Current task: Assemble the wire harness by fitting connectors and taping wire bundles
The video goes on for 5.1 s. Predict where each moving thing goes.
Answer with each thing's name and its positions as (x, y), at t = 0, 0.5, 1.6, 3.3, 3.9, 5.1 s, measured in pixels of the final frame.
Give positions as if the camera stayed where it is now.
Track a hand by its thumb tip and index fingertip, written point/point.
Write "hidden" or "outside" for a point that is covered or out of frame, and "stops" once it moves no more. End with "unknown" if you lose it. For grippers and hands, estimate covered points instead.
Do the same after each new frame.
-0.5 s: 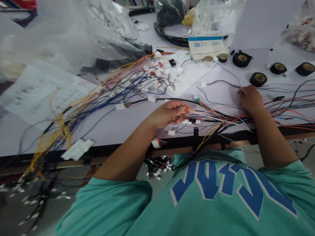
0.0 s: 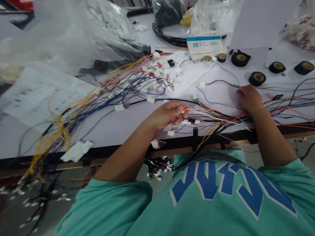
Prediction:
left hand: (188, 108)/(188, 111) (188, 107)/(188, 109) (189, 108)/(186, 108) (197, 110)/(186, 110) (190, 109)/(187, 108) (190, 107)/(194, 103)
right hand: (240, 94)/(235, 94) (263, 82)/(258, 79) (246, 116)/(241, 115) outside/(310, 113) (242, 101)/(242, 106) (214, 100)/(207, 103)

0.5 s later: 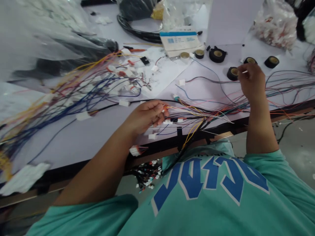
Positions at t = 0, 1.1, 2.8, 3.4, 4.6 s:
left hand: (168, 106)/(169, 108) (169, 107)/(166, 107) (177, 108)/(166, 109) (170, 108)/(168, 107) (170, 106)/(175, 101)
right hand: (240, 75)/(234, 72) (228, 109)/(224, 109) (285, 98)/(279, 100) (221, 95)/(222, 100) (193, 96)/(187, 100)

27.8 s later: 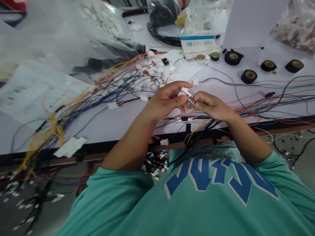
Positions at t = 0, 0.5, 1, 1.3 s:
left hand: (190, 95)/(193, 89) (190, 94)/(192, 93) (192, 105)/(191, 95) (191, 97)/(190, 97)
right hand: (193, 105)/(194, 106) (189, 102)/(189, 100) (192, 99)/(192, 105) (192, 102)/(192, 108)

